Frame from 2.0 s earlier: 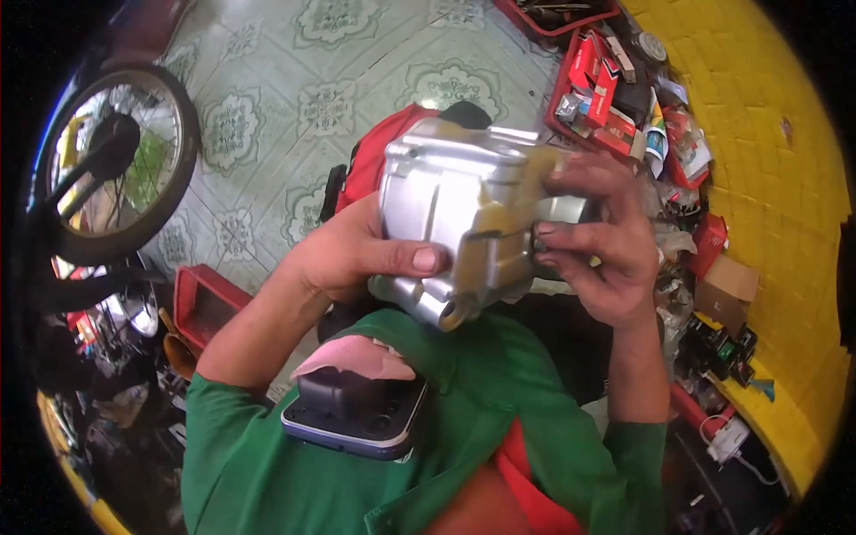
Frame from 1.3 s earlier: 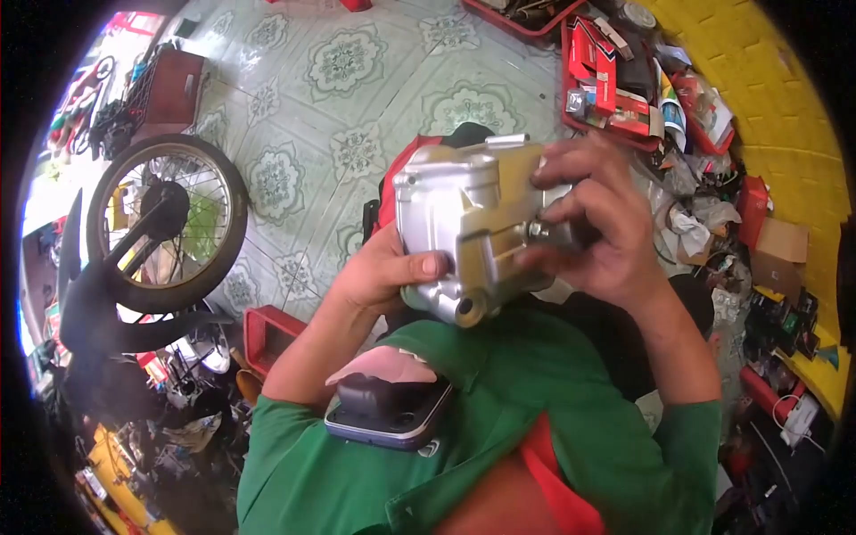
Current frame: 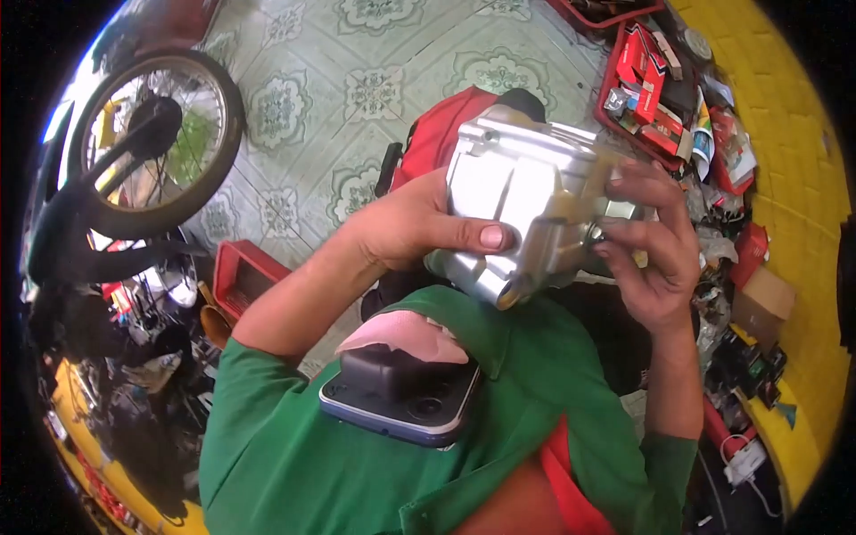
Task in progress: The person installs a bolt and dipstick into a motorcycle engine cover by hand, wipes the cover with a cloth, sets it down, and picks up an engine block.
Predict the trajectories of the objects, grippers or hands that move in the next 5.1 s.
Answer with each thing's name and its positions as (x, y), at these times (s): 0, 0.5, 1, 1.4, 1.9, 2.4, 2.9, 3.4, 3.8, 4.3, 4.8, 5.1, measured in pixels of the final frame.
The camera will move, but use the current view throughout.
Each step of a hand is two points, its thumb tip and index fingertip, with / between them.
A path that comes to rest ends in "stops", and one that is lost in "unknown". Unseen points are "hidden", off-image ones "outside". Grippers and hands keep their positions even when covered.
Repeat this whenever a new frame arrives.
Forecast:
silver engine cover: (531, 205) (532, 206) (536, 208) (565, 207) (707, 182) hidden hidden hidden hidden hidden hidden hidden
small metal bolt: (595, 234) (598, 238) (601, 231) (621, 222) (719, 203) hidden hidden hidden hidden hidden hidden hidden
left hand: (507, 240)/(539, 193) (515, 239)/(546, 193) (521, 235)/(541, 192) (563, 231)/(563, 186) (717, 222)/(687, 171) unknown
right hand: (603, 248)/(616, 232) (593, 244)/(613, 219) (597, 247)/(607, 227) (631, 237)/(644, 223) (726, 213)/(730, 209) unknown

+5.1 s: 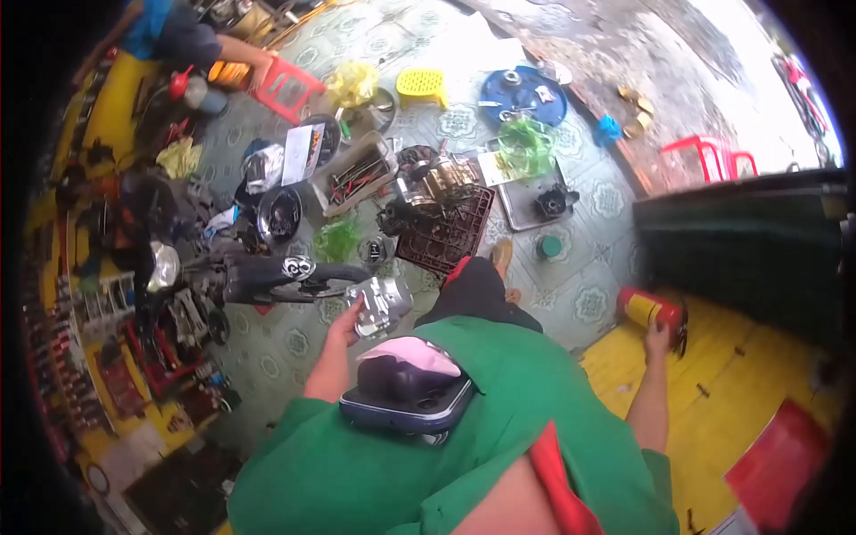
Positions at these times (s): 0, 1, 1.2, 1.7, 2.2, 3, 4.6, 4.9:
silver engine cover: (381, 305) (467, 294) (510, 273) (592, 189) (582, 142) (410, 78) (485, 147) (514, 144)
blue cloth: (609, 130) (609, 130) (609, 130) (609, 130) (680, 63) outside (425, 144) (419, 173)
left hand: (362, 297)/(373, 301) (470, 283)/(452, 318) (499, 223)/(480, 255) (537, 164)/(522, 180) (597, 139)/(574, 150) (403, 88)/(417, 102) (511, 115)/(507, 149) (533, 109)/(531, 146)
right hand: (652, 318)/(650, 320) (648, 140)/(653, 151) (627, 139)/(628, 144) (606, 132)/(606, 138) (689, 51)/(685, 51) outside (409, 136)/(413, 152) (398, 185)/(414, 193)

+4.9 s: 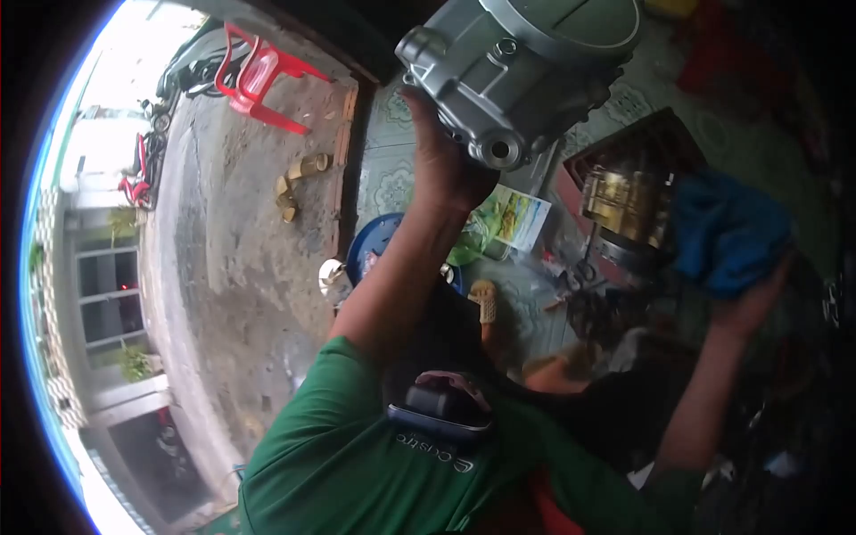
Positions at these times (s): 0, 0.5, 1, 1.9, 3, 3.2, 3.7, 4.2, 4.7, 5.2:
silver engine cover: (519, 67) (479, 195) (488, 354) (653, 377) (646, 372) (644, 378) (641, 386) (655, 325) (570, 403) (597, 321)
blue cloth: (729, 231) (445, 247) (664, 366) hidden hidden hidden hidden (630, 385) (661, 346) (625, 370)
left hand: (391, 93)/(480, 60) (436, 209)/(476, 185) (473, 380)/(479, 336) (550, 386)/(601, 349) (529, 347)/(593, 323) (525, 359)/(586, 309) (525, 361)/(595, 316) (525, 266)/(541, 255) (557, 409)/(540, 353) (546, 277)/(564, 256)
right hand: (775, 240)/(753, 203) (465, 280)/(440, 240) (695, 372)/(692, 330) (707, 368)/(686, 327) (708, 410)/(712, 366) (700, 400)/(701, 340) (707, 423)/(708, 375) (708, 401)/(712, 345) (702, 345)/(712, 307) (665, 387)/(679, 328)

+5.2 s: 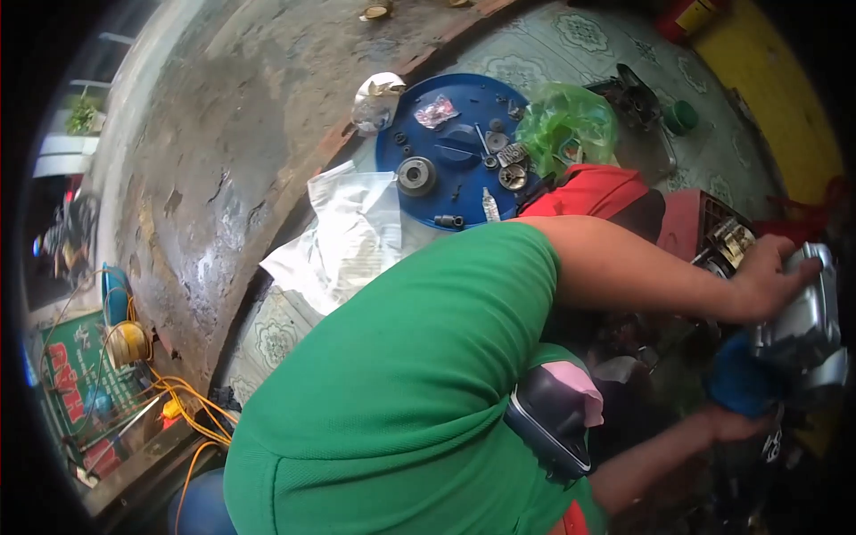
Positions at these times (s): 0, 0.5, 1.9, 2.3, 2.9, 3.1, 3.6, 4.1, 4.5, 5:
silver engine cover: (802, 321) (820, 249) (788, 252) (816, 259) (785, 245) (785, 291) (790, 256) (728, 344) (758, 389) (717, 399)
blue cloth: (746, 377) (745, 334) (753, 433) (757, 436) (751, 412) (747, 381) (711, 337) hidden hidden hidden
small metal bolt: hidden (825, 245) hidden hidden (762, 224) (766, 272) (773, 217) hidden hidden hidden
left hand: (811, 271)/(790, 265) (776, 161)/(796, 201) (773, 237)/(783, 277) (787, 283)/(801, 292) (779, 157)/(788, 172) (774, 200)/(780, 221) (772, 197)/(787, 229) (711, 415)/(764, 365) (714, 405)/(811, 272) (682, 404)/(768, 324)
right hand: (773, 400)/(778, 367) (767, 373)/(778, 321) (740, 487)/(767, 466) (746, 492)/(771, 457) (753, 456)/(774, 424) (759, 414)/(773, 372) (723, 336)/(725, 314) (727, 397)/(742, 358) (749, 420)/(764, 390) (713, 413)/(720, 390)

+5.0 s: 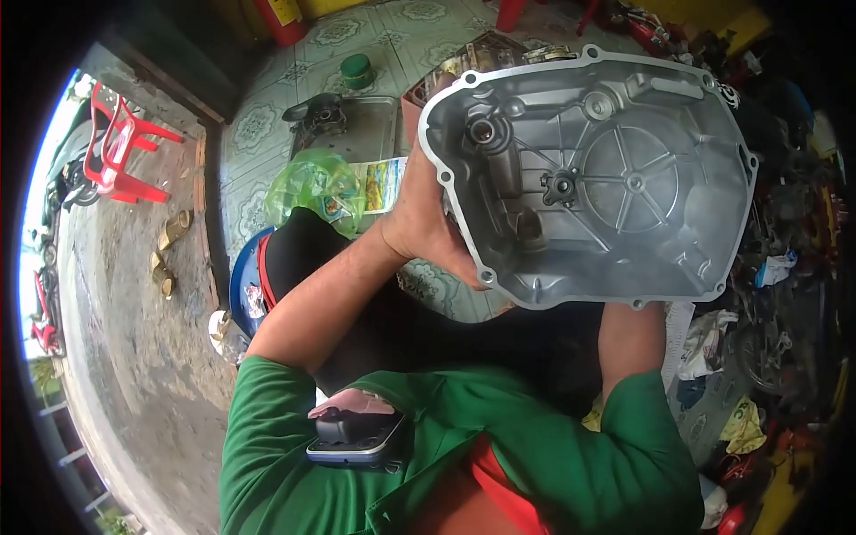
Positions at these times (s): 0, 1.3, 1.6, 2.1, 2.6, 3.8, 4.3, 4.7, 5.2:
silver engine cover: (588, 177) (577, 136) (574, 166) (568, 169) (532, 116) (478, 130) (501, 179) (510, 210) (511, 193)
blue cloth: hidden hidden hidden hidden (466, 266) (713, 131) (497, 198) (499, 222) (720, 204)
left hand: (486, 287)/(460, 101) (471, 256)/(453, 84) (413, 160)/(488, 124) (445, 133)/(491, 142) (412, 101)/(447, 95) (425, 110)/(401, 79) (465, 134)/(445, 112) (485, 160)/(475, 137) (456, 137)/(483, 146)
right hand: (634, 167)/(609, 150) (635, 153)/(602, 131) (663, 169)/(621, 132) (644, 162)/(606, 132) (458, 261)/(459, 241) (663, 158)/(673, 111) (515, 187)/(475, 162) (508, 214)/(481, 192) (769, 217)/(779, 186)

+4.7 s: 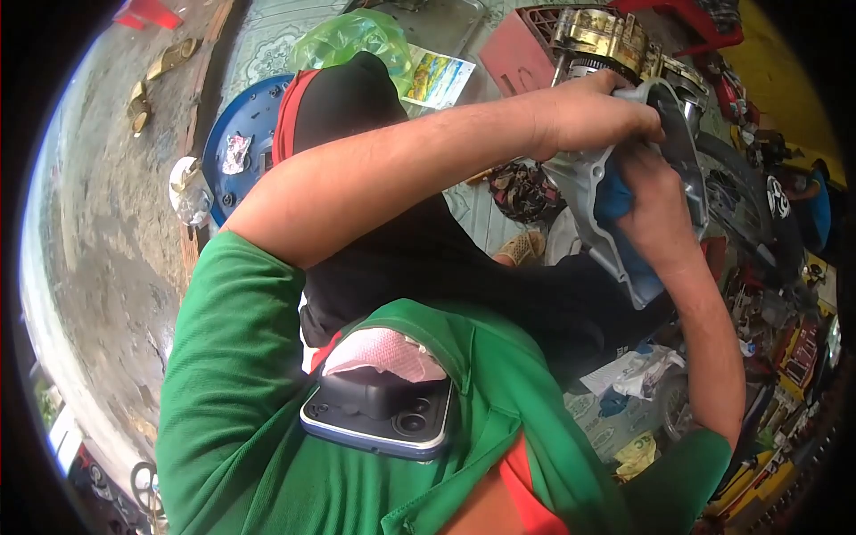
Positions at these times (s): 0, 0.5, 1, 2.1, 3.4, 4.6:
silver engine cover: (635, 190) (668, 185) (697, 159) (666, 169) (380, 75) (404, 93)
blue cloth: (614, 191) (765, 293) (611, 231) (621, 252) hidden hidden
left hand: (659, 139)/(628, 101) (666, 107)/(657, 123) (662, 55)/(687, 96) (599, 268)/(662, 224) (392, 249)/(374, 210) (430, 252)/(426, 237)
right hand: (624, 189)/(616, 155) (792, 330)/(806, 315) (713, 248)/(693, 198) (705, 197)/(705, 163) (480, 149)/(465, 132) (495, 152)/(468, 119)

